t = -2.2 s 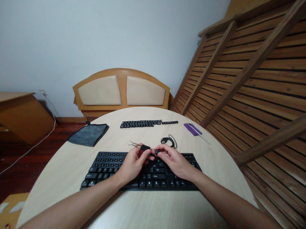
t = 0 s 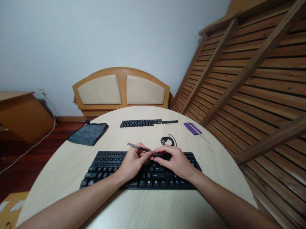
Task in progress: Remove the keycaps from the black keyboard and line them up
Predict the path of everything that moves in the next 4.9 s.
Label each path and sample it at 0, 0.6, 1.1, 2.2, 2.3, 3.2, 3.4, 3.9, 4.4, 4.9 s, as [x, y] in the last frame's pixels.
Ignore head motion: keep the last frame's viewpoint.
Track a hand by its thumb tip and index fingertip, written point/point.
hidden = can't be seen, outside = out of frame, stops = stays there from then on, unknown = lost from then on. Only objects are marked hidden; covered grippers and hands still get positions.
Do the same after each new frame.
black wire keycap puller: [143, 149] [144, 150] [145, 150] [145, 149] [145, 149] [145, 150] [145, 150] [146, 152] stops
black keycap: [156, 155] [156, 155] [157, 152] [160, 126] [159, 126] [155, 124] stops
right hand: [155, 159]/[152, 153] [158, 159]/[153, 157] [156, 155]/[158, 152] [159, 130]/[158, 126] [158, 128]/[157, 125] [157, 125]/[154, 123] [157, 125]/[154, 123] [156, 125]/[154, 123] [155, 140]/[155, 139] [166, 173]/[160, 161]

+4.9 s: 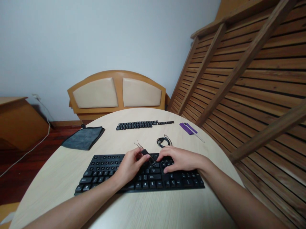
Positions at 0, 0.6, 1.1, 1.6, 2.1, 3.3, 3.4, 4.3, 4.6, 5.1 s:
black wire keycap puller: [145, 153] [141, 152] [140, 153] [142, 152] [144, 153] [139, 149] stops
black keycap: hidden hidden [147, 165] [147, 165] hidden [148, 157] [148, 157] [157, 126] [155, 126] [153, 125]
left hand: [150, 155]/[148, 158] [147, 154]/[144, 157] [147, 156]/[144, 159] [148, 156]/[147, 159] [149, 156]/[145, 161] [146, 151]/[142, 155] [145, 150]/[141, 154] [146, 149]/[145, 154] stops
right hand: [163, 173]/[157, 162] [156, 173]/[149, 163] [155, 173]/[149, 162] [155, 173]/[149, 163] [153, 172]/[150, 165] [150, 171]/[148, 166] [151, 170]/[148, 166] [158, 128]/[156, 127] [156, 127]/[155, 126] [155, 126]/[153, 125]

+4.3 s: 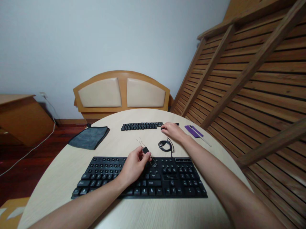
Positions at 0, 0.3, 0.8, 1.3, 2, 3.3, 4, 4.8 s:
black wire keycap puller: [145, 151] [146, 151] [146, 151] [146, 150] [151, 155] stops
black keyboard: [141, 176] [141, 176] [141, 176] [141, 176] [133, 180] stops
left hand: [152, 151]/[150, 157] [151, 152]/[150, 157] [151, 152]/[150, 157] [151, 152]/[150, 157] [154, 159]/[154, 163] [156, 158]/[151, 163] [155, 157]/[153, 161] [154, 158]/[154, 160]
right hand: [162, 130]/[161, 129] [160, 129]/[159, 128] [159, 128]/[157, 126] [164, 128]/[163, 126] [159, 176]/[157, 166] [158, 173]/[157, 170] [158, 170]/[156, 160] [156, 167]/[154, 163]

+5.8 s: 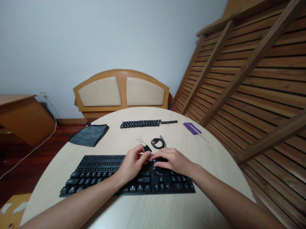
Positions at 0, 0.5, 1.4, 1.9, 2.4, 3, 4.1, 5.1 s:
black wire keycap puller: [147, 149] [146, 150] [148, 150] [148, 150] [150, 151] [151, 154] [154, 158] [146, 149]
black keycap: [154, 160] [156, 160] [162, 123] stops
left hand: [151, 152]/[149, 156] [150, 151]/[149, 155] [152, 152]/[150, 158] [152, 153]/[151, 157] [153, 154]/[152, 159] [153, 157]/[152, 161] [155, 163]/[152, 168] [152, 151]/[151, 153]
right hand: [155, 167]/[151, 160] [158, 166]/[157, 160] [163, 126]/[163, 124] [164, 126]/[163, 124] [168, 132]/[167, 129] [163, 174]/[160, 161] [157, 174]/[158, 166] [157, 162]/[155, 157]

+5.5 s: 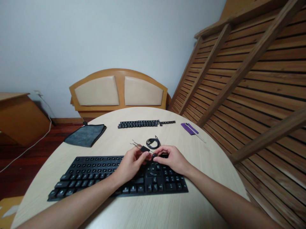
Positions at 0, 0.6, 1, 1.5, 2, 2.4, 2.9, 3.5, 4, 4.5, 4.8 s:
black keycap: [155, 155] [156, 156] [155, 156] [155, 157] [153, 159] [156, 160] [169, 130] [165, 124] stops
right hand: [154, 159]/[153, 154] [155, 160]/[153, 154] [155, 159]/[152, 155] [154, 159]/[152, 157] [154, 164]/[149, 159] [155, 168]/[153, 163] [168, 133]/[166, 130] [166, 127]/[164, 125] [166, 125]/[163, 124] [166, 126]/[164, 122] [166, 130]/[165, 128]

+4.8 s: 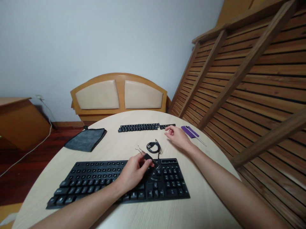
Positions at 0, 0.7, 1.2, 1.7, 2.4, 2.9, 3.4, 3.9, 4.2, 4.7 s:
black wire keycap puller: [148, 158] [154, 162] [155, 160] [157, 162] [152, 156] [148, 153] [146, 151] [143, 152] [144, 153] [147, 155]
black keycap: hidden hidden hidden hidden [157, 168] [156, 162] [154, 161] [153, 157] [157, 154] [170, 137]
left hand: [152, 159]/[153, 163] [155, 165]/[155, 170] [157, 163]/[154, 170] [158, 168]/[158, 171] [155, 159]/[155, 165] [152, 155]/[152, 160] [151, 154]/[151, 158] [150, 152]/[151, 155] [152, 153]/[153, 156] [154, 155]/[155, 159]
right hand: [166, 134]/[165, 131] [162, 181]/[159, 170] [162, 181]/[160, 171] [160, 179]/[161, 172] [159, 172]/[158, 169] [157, 166]/[153, 161] [155, 164]/[151, 160] [155, 160]/[151, 160] [158, 154]/[156, 154] [170, 137]/[169, 135]

